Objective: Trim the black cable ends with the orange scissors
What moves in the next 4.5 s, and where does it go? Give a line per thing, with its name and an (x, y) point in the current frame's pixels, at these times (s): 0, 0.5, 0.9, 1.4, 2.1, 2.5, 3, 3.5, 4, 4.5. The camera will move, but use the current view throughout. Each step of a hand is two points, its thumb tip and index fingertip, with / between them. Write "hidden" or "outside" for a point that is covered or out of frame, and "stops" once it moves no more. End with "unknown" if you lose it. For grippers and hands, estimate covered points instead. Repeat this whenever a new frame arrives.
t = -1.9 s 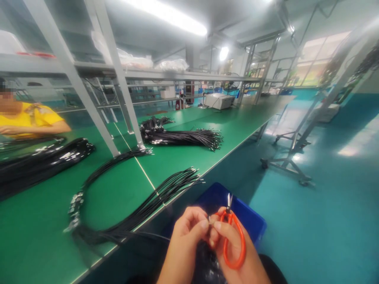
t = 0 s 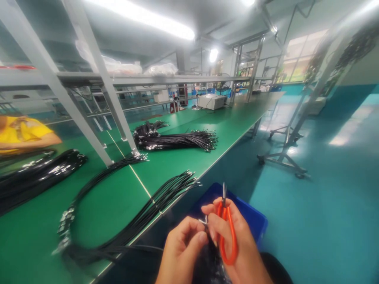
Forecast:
orange-handled scissors: (226, 223) (230, 234) (218, 238) (211, 244) (214, 242) (215, 244) (220, 245) (218, 229) (231, 247) (225, 240)
black cable with stripped end: (205, 226) (204, 225) (197, 221) (195, 220) (196, 219) (197, 220) (201, 219) (207, 225) (200, 220) (204, 222)
left hand: (208, 231)/(207, 240) (205, 227)/(201, 235) (198, 221)/(197, 229) (196, 221)/(196, 224) (196, 219)/(198, 220) (197, 221)/(201, 223) (200, 219)/(204, 222) (204, 225)/(213, 233) (198, 221)/(199, 225) (201, 224)/(202, 230)
right hand: (208, 211)/(214, 207) (210, 219)/(218, 212) (212, 229)/(208, 227) (195, 251)/(196, 245) (193, 246)/(203, 242) (199, 253)/(204, 246) (206, 247)/(212, 243) (213, 219)/(212, 217) (221, 265)/(212, 255) (215, 255)/(207, 247)

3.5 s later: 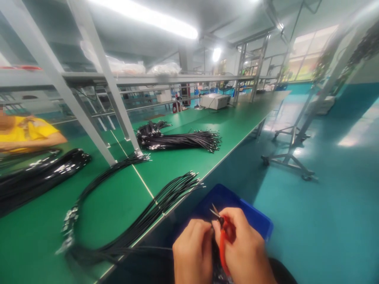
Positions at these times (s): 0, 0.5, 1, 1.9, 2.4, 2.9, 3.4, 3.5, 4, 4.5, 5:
orange-handled scissors: (223, 234) (237, 254) (231, 246) (239, 255) (256, 228) (243, 231) (253, 239) (251, 239) (241, 241) (238, 241) (237, 239)
black cable with stripped end: (211, 229) (203, 223) (207, 226) (212, 226) hidden hidden hidden hidden hidden hidden hidden
black cable with stripped end: hidden hidden hidden hidden hidden (199, 205) (222, 233) (221, 233) (218, 232) (214, 231) (215, 228)
left hand: (208, 229)/(217, 237) (201, 225)/(202, 229) (204, 228)/(206, 234) (203, 226)/(208, 233) (171, 211)/(174, 210) (187, 210)/(190, 206) (219, 234)/(218, 245) (219, 235)/(218, 246) (220, 234)/(218, 237) (216, 225)/(213, 230) (218, 225)/(213, 221)
right hand: (217, 223)/(216, 221) (227, 274)/(217, 261) (220, 262)/(211, 253) (234, 275)/(224, 266) (234, 222)/(234, 216) (223, 213)/(227, 209) (231, 220)/(238, 213) (230, 220)/(238, 214) (224, 226)/(226, 222) (220, 226)/(223, 220) (221, 225)/(222, 220)

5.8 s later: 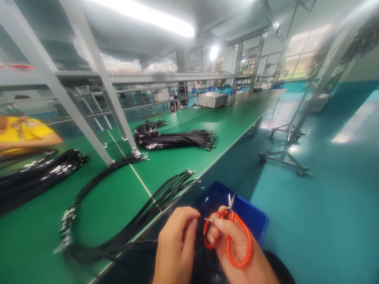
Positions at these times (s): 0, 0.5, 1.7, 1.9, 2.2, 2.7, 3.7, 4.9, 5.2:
orange-handled scissors: (231, 230) (229, 229) hidden hidden (212, 243) (218, 246) (228, 236) (229, 231) (221, 235)
black cable with stripped end: (203, 221) (204, 222) (193, 214) (198, 217) (200, 217) (198, 215) (205, 216) (212, 224) (212, 224)
left hand: (198, 222)/(206, 219) (208, 226)/(207, 231) (196, 217)/(195, 218) (200, 220)/(198, 221) (202, 221)/(200, 222) (201, 218)/(200, 220) (204, 219)/(205, 224) (209, 226)/(211, 235) (209, 227)/(211, 236)

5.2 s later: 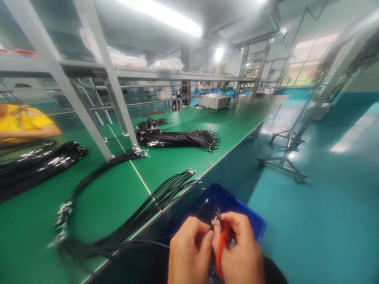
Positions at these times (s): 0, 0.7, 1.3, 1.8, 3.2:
orange-handled scissors: (222, 238) (226, 244) (234, 249) stops
black cable with stripped end: (212, 226) (201, 222) (201, 221) (209, 229) (209, 226)
left hand: (209, 229)/(211, 238) (201, 224)/(199, 228) (203, 226)/(201, 229) (212, 233)/(206, 237) (209, 230)/(201, 235)
right hand: (217, 225)/(220, 220) (212, 256)/(210, 246) (227, 262)/(220, 250) (229, 262)/(218, 255) (230, 274)/(223, 255)

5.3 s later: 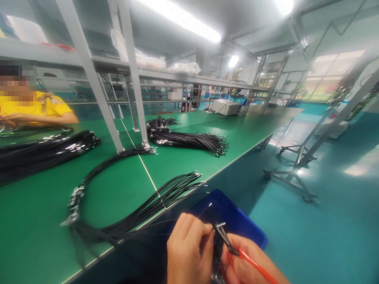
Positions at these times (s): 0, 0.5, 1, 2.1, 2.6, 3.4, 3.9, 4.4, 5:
orange-handled scissors: hidden hidden (236, 253) (257, 240) (250, 236) (244, 235) (245, 237) (235, 239) (234, 234)
black cable with stripped end: (214, 227) (213, 226) (213, 225) (189, 206) hidden hidden hidden hidden hidden
black cable with stripped end: hidden hidden hidden hidden (191, 192) (217, 221) (217, 228) (216, 226) (213, 226)
left hand: (206, 227)/(212, 235) (204, 228)/(211, 233) (204, 225)/(211, 232) (198, 212)/(196, 209) (194, 207)/(196, 205) (212, 220)/(214, 228) (214, 234)/(217, 243) (217, 223)/(215, 234) (215, 219)/(212, 224)

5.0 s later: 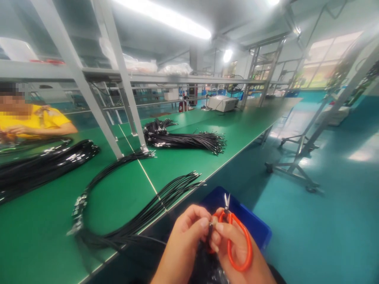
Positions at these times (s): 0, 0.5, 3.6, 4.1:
orange-handled scissors: (231, 232) (231, 231) (215, 241) (232, 235)
black cable with stripped end: (211, 225) (210, 222) (203, 216) (206, 216)
left hand: (213, 219)/(210, 223) (196, 219)/(206, 218) (201, 217)/(203, 222) (205, 219)/(207, 223)
right hand: (217, 219)/(217, 215) (215, 218)/(216, 215) (195, 242)/(205, 241) (215, 222)/(223, 217)

